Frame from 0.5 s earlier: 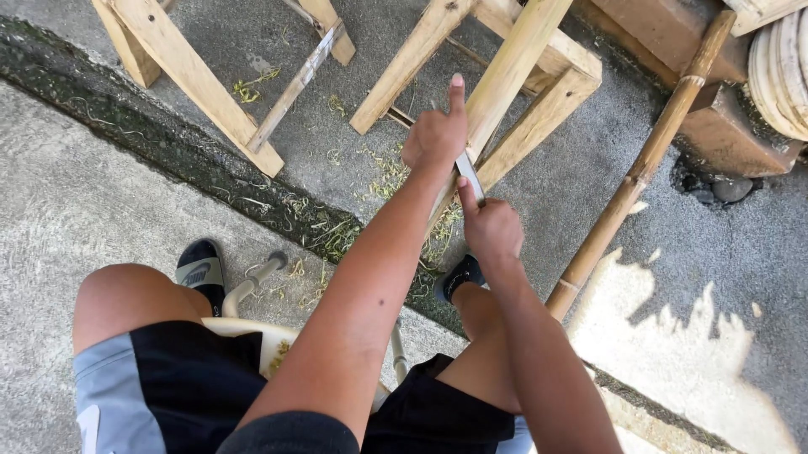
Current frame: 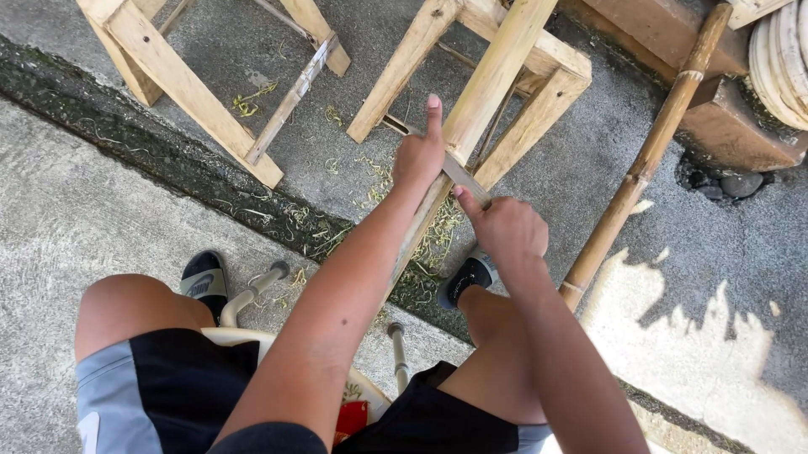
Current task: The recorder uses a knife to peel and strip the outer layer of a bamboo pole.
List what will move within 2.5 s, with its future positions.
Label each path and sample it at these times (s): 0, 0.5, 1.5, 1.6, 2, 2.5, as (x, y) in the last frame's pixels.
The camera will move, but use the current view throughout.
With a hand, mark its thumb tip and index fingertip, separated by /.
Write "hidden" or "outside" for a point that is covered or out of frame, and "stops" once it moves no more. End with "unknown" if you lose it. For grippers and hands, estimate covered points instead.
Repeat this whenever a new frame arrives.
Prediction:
long steel knife: (458, 174) (463, 171) (453, 161) (451, 161) (460, 154) (456, 166)
left hand: (434, 106)/(434, 157) (438, 104)/(434, 155) (426, 87)/(427, 141) (424, 85)/(427, 139) (426, 84)/(431, 139) (433, 103)/(423, 153)
right hand: (456, 193)/(489, 234) (460, 185)/(494, 225) (447, 176)/(477, 217) (445, 174)/(472, 218) (451, 173)/(488, 216) (454, 184)/(491, 226)

